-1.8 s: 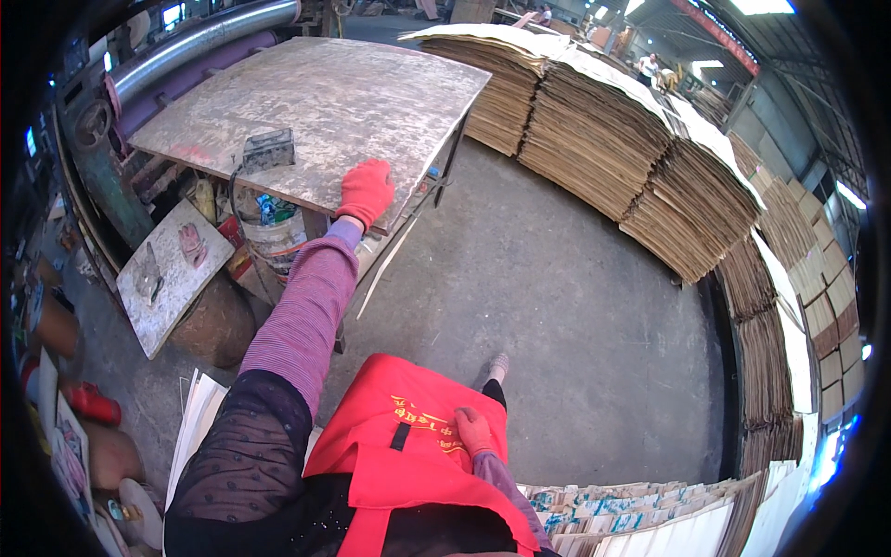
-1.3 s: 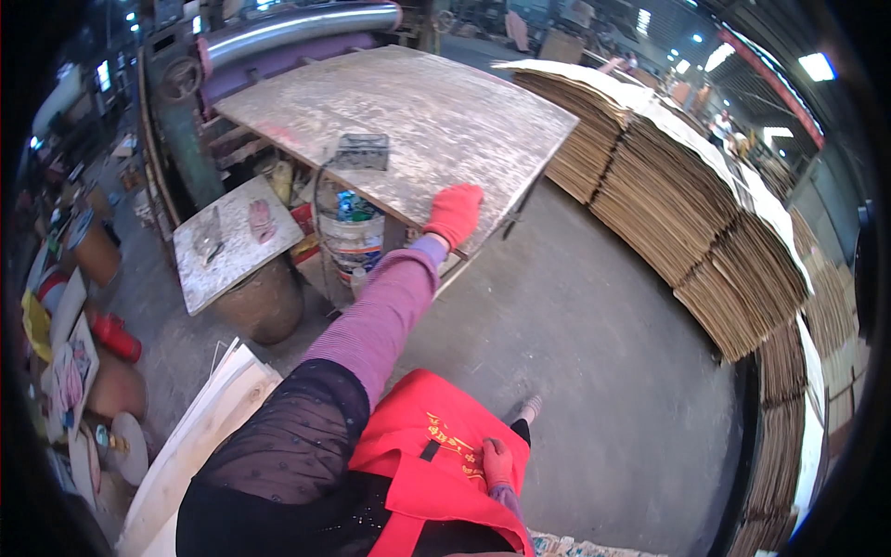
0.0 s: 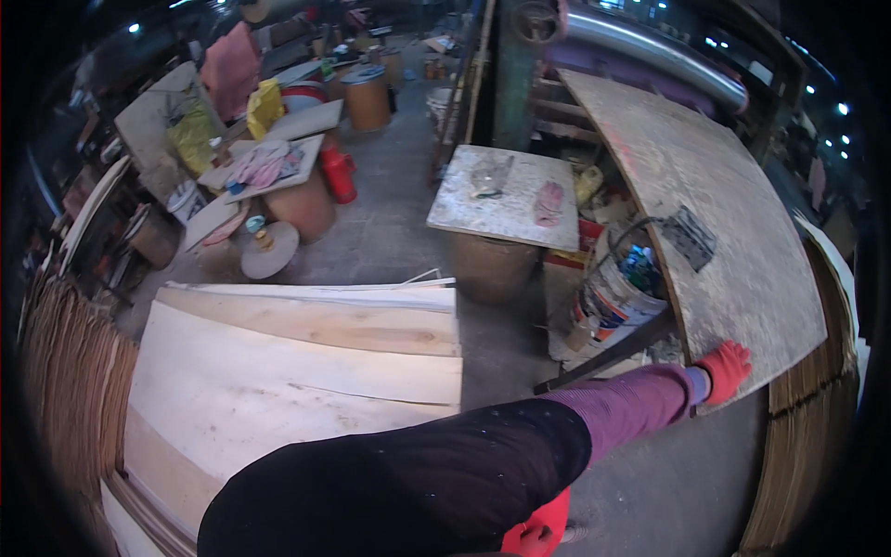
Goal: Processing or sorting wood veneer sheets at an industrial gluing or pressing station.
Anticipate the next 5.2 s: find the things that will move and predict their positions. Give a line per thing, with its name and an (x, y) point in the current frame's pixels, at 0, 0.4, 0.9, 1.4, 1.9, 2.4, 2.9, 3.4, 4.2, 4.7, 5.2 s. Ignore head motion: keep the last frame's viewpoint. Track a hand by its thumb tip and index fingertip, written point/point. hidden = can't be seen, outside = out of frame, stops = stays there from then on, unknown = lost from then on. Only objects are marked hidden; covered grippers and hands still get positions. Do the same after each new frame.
left hand: (750, 413)/(762, 389) (753, 437)/(770, 397) (752, 437)/(768, 399) (751, 429)/(765, 395) (752, 428)/(766, 396) (753, 428)/(765, 396) (753, 430)/(767, 398) (752, 432)/(765, 400) (753, 431)/(762, 403) (752, 433)/(755, 411) (736, 449)/(743, 417)
right hand: (567, 517)/(572, 522) (659, 479)/(660, 487) (583, 527)/(584, 535) (550, 555)/outside (548, 556)/outside (546, 552)/outside outside outside outside outside (559, 554)/outside

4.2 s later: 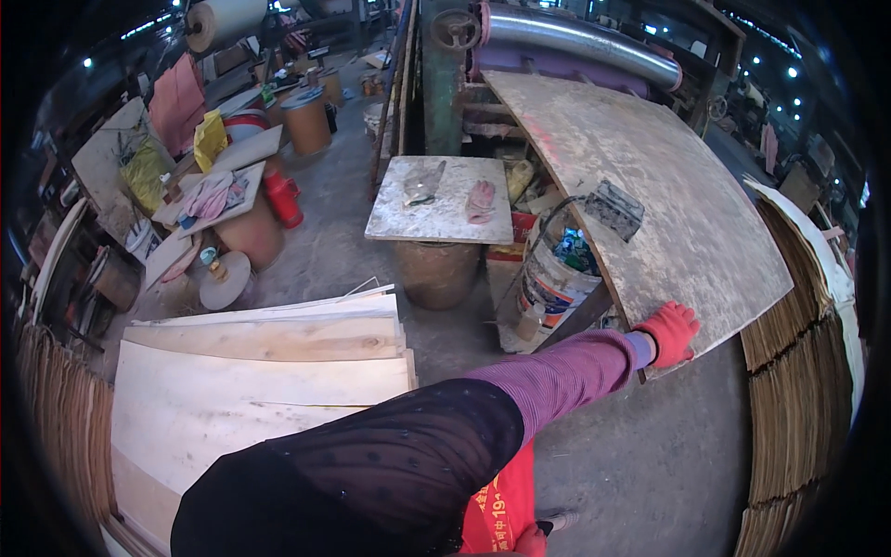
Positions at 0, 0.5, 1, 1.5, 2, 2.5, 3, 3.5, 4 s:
left hand: (688, 354)/(690, 327) (689, 356)/(685, 336) (674, 376)/(670, 344) (669, 392)/(683, 366) stops

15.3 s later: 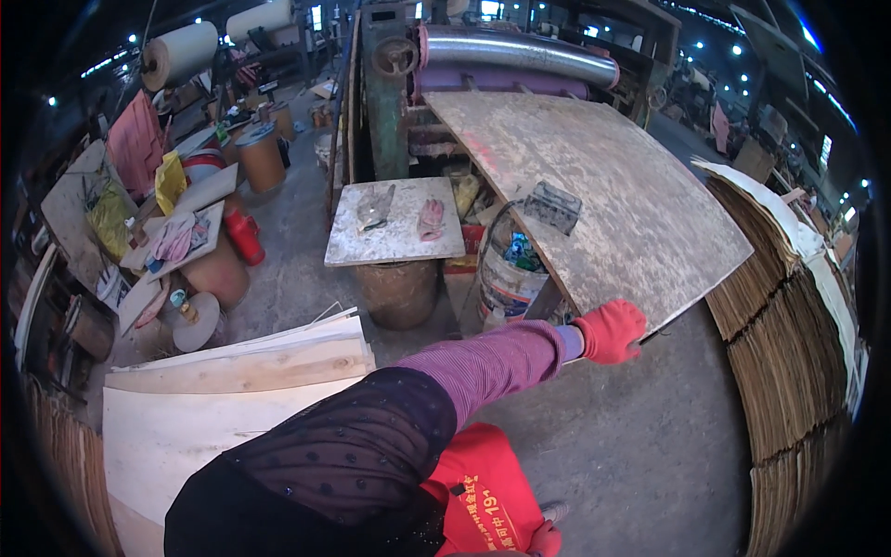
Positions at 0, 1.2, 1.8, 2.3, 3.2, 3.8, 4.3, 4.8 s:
left hand: (633, 355)/(637, 331) (624, 339)/(616, 324) (642, 350)/(637, 334) (643, 349)/(635, 334) (642, 351)/(638, 336) (638, 346)/(636, 332) stops

